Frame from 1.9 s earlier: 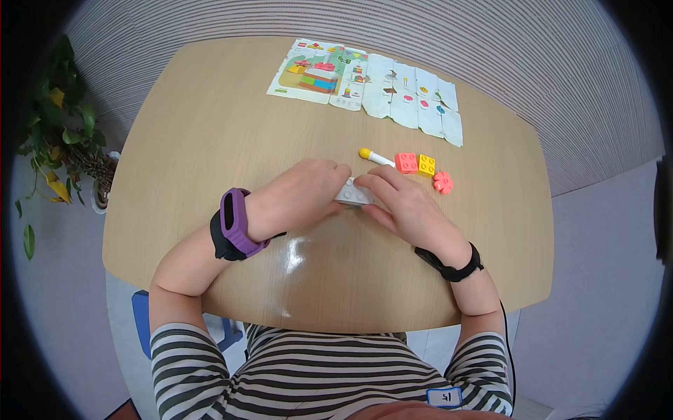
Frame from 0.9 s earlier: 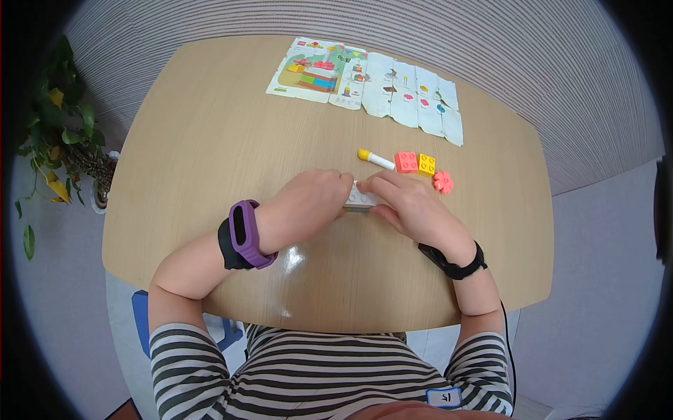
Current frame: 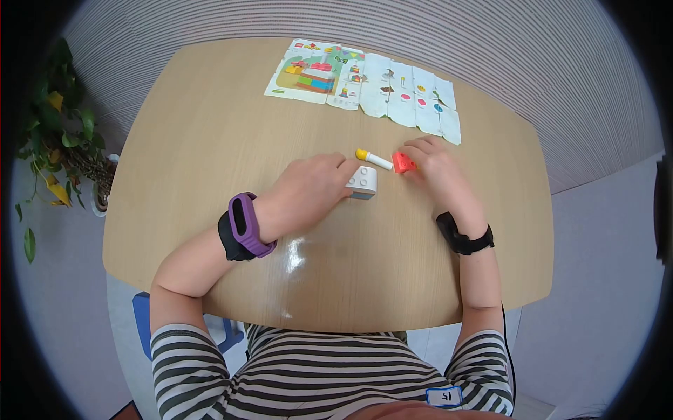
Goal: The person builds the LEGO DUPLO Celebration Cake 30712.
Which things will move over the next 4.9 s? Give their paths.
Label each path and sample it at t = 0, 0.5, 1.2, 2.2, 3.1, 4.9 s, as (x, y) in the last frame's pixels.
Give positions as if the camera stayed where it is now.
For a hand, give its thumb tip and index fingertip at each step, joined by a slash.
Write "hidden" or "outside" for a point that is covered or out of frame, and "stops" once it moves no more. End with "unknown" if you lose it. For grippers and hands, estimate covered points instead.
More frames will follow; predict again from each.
white rounded brick on green and blue base: (360, 183) (359, 183) (354, 187) (354, 189) (361, 191) (363, 197)
coral square brick: (403, 162) (395, 158) (365, 173) (364, 175) (362, 177) (365, 184)
white toy candle with yellow flame: (373, 159) (373, 159) (373, 159) (373, 159) (373, 159) (401, 165)
left hand: (345, 193)/(351, 171) (344, 195)/(352, 167) (356, 189)/(358, 159) (355, 189)/(358, 161) (351, 194)/(360, 162) (358, 197)/(363, 171)
right hand: (412, 166)/(406, 153) (400, 172)/(394, 145) (370, 190)/(370, 167) (374, 188)/(369, 170) (397, 170)/(390, 150) (396, 166)/(396, 145)

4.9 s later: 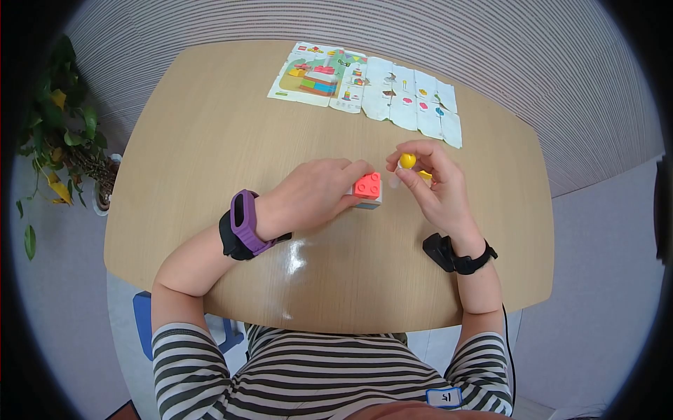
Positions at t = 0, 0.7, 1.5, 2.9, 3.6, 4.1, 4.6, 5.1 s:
white rounded brick on green and blue base: (365, 199) (366, 200) (367, 202) (356, 213) (358, 198) (364, 172) (372, 162) (372, 162)
coral square brick: (367, 186) (368, 188) (369, 191) (365, 204) (366, 187) (376, 161) (381, 148) (381, 148)
white toy candle with yellow flame: (403, 168) (391, 168) (384, 178) (375, 195) (378, 174) (387, 146) (392, 132) (392, 132)
yellow square brick: (425, 173) (425, 173) (425, 173) (425, 173) (425, 173) (425, 173) (426, 168) (396, 200)
coral flower piece: (444, 183) (444, 183) (444, 183) (444, 183) (444, 183) (444, 183) (418, 195) (390, 207)
left hand: (360, 199)/(365, 173) (360, 200)/(368, 176) (363, 202)/(368, 178) (340, 223)/(337, 200) (344, 209)/(339, 185) (338, 201)/(332, 175) (334, 204)/(327, 180) (336, 210)/(327, 191)
right hand: (398, 169)/(398, 148) (400, 168)/(392, 150) (378, 184)/(390, 165) (373, 230)/(390, 209) (374, 211)/(388, 193) (378, 184)/(389, 166) (425, 180)/(423, 149) (402, 211)/(399, 191)

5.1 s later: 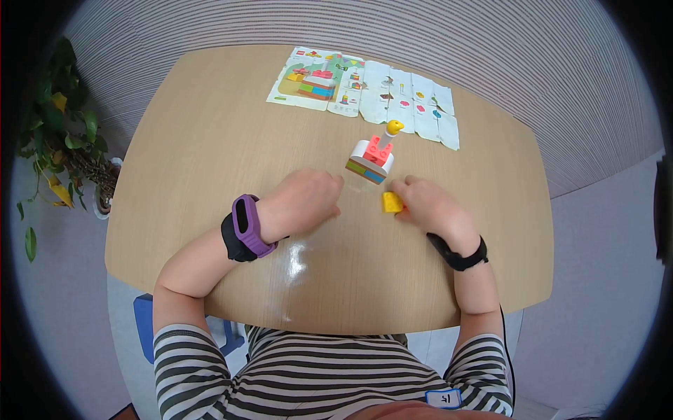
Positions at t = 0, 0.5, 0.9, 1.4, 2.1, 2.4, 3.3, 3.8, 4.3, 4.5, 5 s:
yellow square brick: (392, 202) (349, 219) (346, 219) (336, 225) (340, 212) (341, 212) (340, 216) (341, 216) (343, 217) (343, 218) hidden
coral flower piece: (387, 209) (363, 220) (363, 210) (361, 208) (366, 211) (367, 210) (348, 210) (348, 215) stops
left hand: (334, 213)/(325, 193) (346, 232)/(344, 208) (347, 230)/(340, 208) (328, 237)/(333, 213) (330, 225)/(328, 203) (330, 224)/(329, 203) (338, 224)/(332, 203) (339, 222)/(331, 205) stops
right hand: (400, 213)/(397, 193) (365, 229)/(363, 209) (369, 214)/(363, 197) (367, 212)/(361, 196) (371, 208)/(370, 203) (370, 208)/(373, 205) (351, 222)/(353, 200) (351, 228)/(359, 209) stops

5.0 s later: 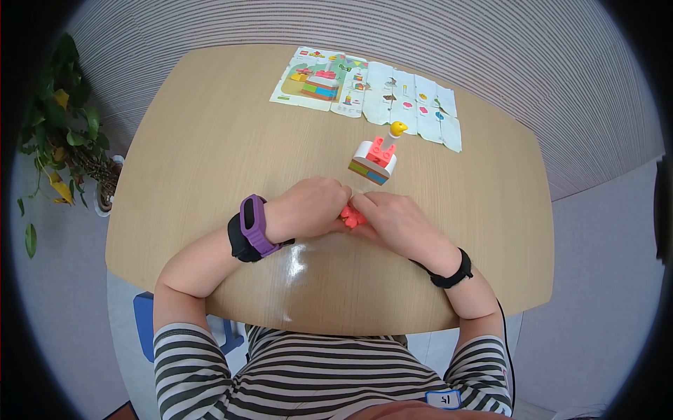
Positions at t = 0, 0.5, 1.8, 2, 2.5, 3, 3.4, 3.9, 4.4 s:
right hand: (353, 226)/(361, 209) (354, 228)/(360, 207) (358, 225)/(359, 204) (357, 226)/(354, 204) (358, 229)/(343, 209) stops

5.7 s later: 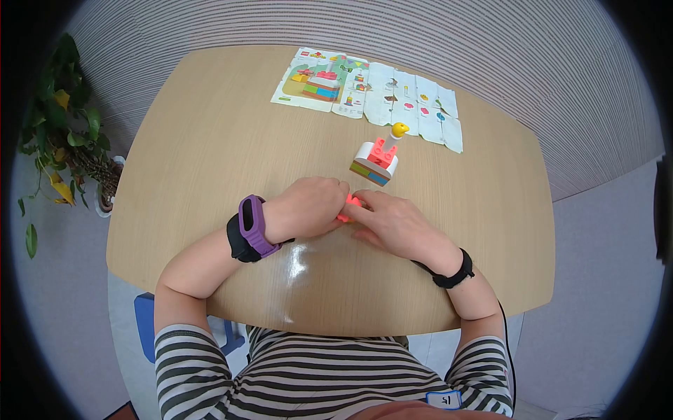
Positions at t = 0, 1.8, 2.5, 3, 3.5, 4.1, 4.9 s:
coral flower piece: (350, 208) (350, 208) (350, 208) (350, 208) (351, 217) (352, 221) (363, 216)

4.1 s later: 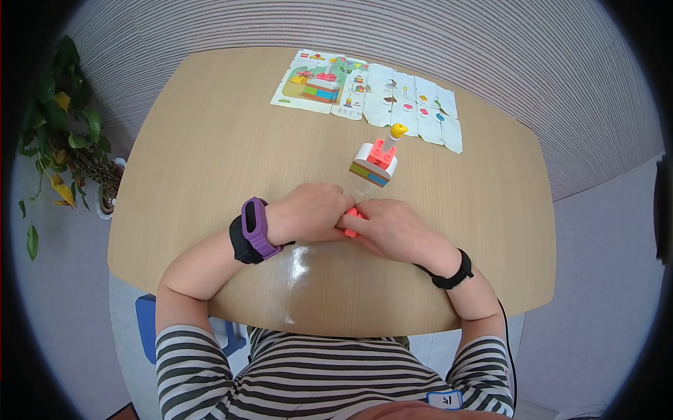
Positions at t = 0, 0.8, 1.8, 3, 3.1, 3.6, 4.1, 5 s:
yellow square brick: hidden (344, 208) (349, 214) (354, 221) (355, 221) (352, 216) (348, 221) (345, 221)
coral flower piece: (352, 222) (363, 217) (365, 212) (364, 217) (364, 218) (365, 217) (361, 224) (355, 220)
left hand: (346, 234)/(339, 215) (340, 221)/(329, 203) (343, 223)/(338, 204) (358, 230)/(347, 209) (360, 233)/(348, 211) (357, 232)/(349, 212) (353, 232)/(345, 211) (351, 231)/(344, 212)
right hand: (355, 235)/(350, 226) (369, 232)/(350, 217) (369, 229)/(356, 210) (366, 231)/(358, 203) (368, 233)/(361, 205) (369, 233)/(364, 207) (363, 234)/(362, 214) (356, 233)/(359, 208)

